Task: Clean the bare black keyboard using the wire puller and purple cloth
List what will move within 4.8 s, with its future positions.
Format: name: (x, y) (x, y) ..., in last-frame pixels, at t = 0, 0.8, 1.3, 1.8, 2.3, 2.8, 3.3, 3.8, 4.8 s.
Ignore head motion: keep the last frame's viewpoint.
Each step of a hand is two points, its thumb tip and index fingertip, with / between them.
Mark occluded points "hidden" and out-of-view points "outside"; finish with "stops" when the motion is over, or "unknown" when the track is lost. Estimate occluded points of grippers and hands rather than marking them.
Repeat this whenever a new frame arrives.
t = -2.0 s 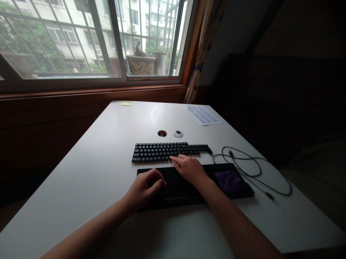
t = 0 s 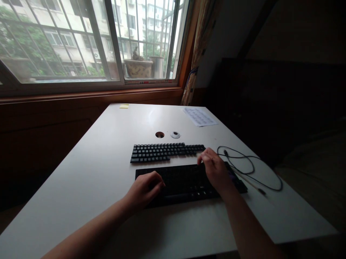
wire keycap puller: (204, 164) (202, 181) (202, 183) (203, 181) (203, 183) (204, 178) (204, 179) (206, 180) (204, 174)
right hand: (203, 153)/(200, 164) (193, 174)/(201, 186) (199, 170)/(200, 180) (195, 173)/(202, 186) (200, 170)/(202, 181) (198, 169)/(201, 180) (202, 166)/(203, 176) (204, 168)/(205, 177) (198, 172)/(199, 179)

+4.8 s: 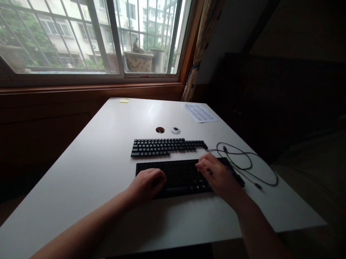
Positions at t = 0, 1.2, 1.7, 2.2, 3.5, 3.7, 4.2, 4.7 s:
wire keycap puller: (204, 168) (189, 176) (185, 177) (182, 178) (180, 179) (180, 179) (181, 173) (179, 156)
black keycap: hidden (174, 174) (168, 174) (167, 174) (166, 175) (167, 174) (166, 170) (173, 154)
left hand: (161, 181)/(165, 182) (165, 180)/(168, 179) (165, 178)/(166, 175) (165, 175)/(166, 175) (165, 176)/(164, 176) (165, 176)/(163, 176) (163, 171)/(163, 170) (165, 175)/(165, 178)
right hand: (199, 166)/(199, 172) (177, 177)/(174, 173) (172, 178)/(168, 170) (172, 179)/(167, 171) (170, 179)/(166, 171) (171, 179)/(165, 170) (171, 172)/(168, 167) (176, 156)/(174, 153)

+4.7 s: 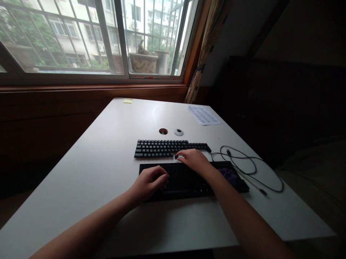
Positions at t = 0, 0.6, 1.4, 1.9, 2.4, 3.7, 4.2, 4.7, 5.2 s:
left hand: (168, 177)/(169, 180) (169, 178)/(169, 181) (169, 178)/(169, 182) (169, 179)/(169, 182) (169, 179)/(170, 182) (134, 149)/(131, 145) (134, 159)/(129, 151) stops

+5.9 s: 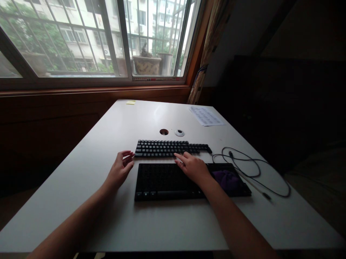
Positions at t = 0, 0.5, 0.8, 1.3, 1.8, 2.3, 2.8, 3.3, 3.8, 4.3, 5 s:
wire keycap puller: (181, 163) (181, 163) (181, 163) (181, 163) (181, 163) (183, 162) (212, 164) (215, 182) (212, 183) (211, 180) (169, 168)
black keycap: hidden hidden hidden hidden hidden hidden (198, 192) (198, 192) (198, 190) (198, 185) (153, 172)
left hand: (135, 161)/(131, 153) (135, 161)/(131, 154) (135, 161)/(132, 154) (135, 161)/(132, 154) (135, 161)/(132, 154) (135, 161)/(132, 154) (135, 165)/(139, 165) (140, 172)/(144, 173) (141, 173)/(145, 174) (141, 172)/(145, 173) (148, 178)/(150, 173)
right hand: (177, 161)/(175, 154) (177, 161)/(175, 154) (177, 161)/(175, 154) (177, 161)/(176, 154) (177, 161)/(175, 154) (179, 160)/(177, 150) (217, 156)/(208, 159) (214, 176)/(210, 178) (207, 177)/(205, 179) (216, 173)/(212, 176) (180, 161)/(175, 163)

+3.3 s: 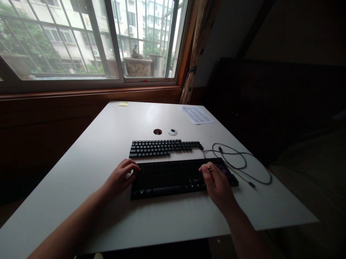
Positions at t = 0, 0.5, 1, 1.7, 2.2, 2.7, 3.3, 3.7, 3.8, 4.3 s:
wire keycap puller: (205, 175) (203, 176) (202, 174) (163, 165) (158, 165) (158, 165) (158, 167) (168, 171) (165, 172) (157, 178)
black keycap: (191, 185) (191, 183) (190, 179) (148, 170) (142, 170) (142, 170) (139, 171) (138, 169) (139, 171) (144, 177)
left hand: (135, 172)/(140, 172) (136, 172)/(140, 173) (136, 172)/(140, 172) (143, 176)/(145, 171) (142, 174)/(142, 172) (142, 173)/(141, 173) (138, 174)/(139, 173) (136, 173)/(136, 171) (137, 175)/(138, 172) (142, 179)/(143, 178)
right hand: (204, 169)/(200, 172) (199, 171)/(197, 173) (206, 166)/(203, 170) (172, 158)/(169, 160) (166, 160)/(163, 161) (166, 160)/(162, 161) (168, 159)/(166, 164) (173, 161)/(169, 168) (166, 166)/(161, 170) (147, 180)/(145, 174)

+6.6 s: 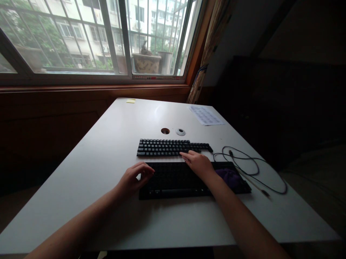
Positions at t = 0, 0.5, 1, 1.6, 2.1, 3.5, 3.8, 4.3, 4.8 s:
wire keycap puller: (187, 160) (187, 160) (218, 158) (229, 176) (221, 180) (216, 176) (218, 176) (217, 176) (221, 174)
right hand: (186, 158)/(180, 153) (185, 158)/(180, 153) (211, 152)/(205, 150) (228, 169)/(226, 175) (223, 170)/(220, 176) (209, 169)/(213, 180) (215, 167)/(214, 177) (209, 169)/(210, 179) (215, 166)/(215, 177)

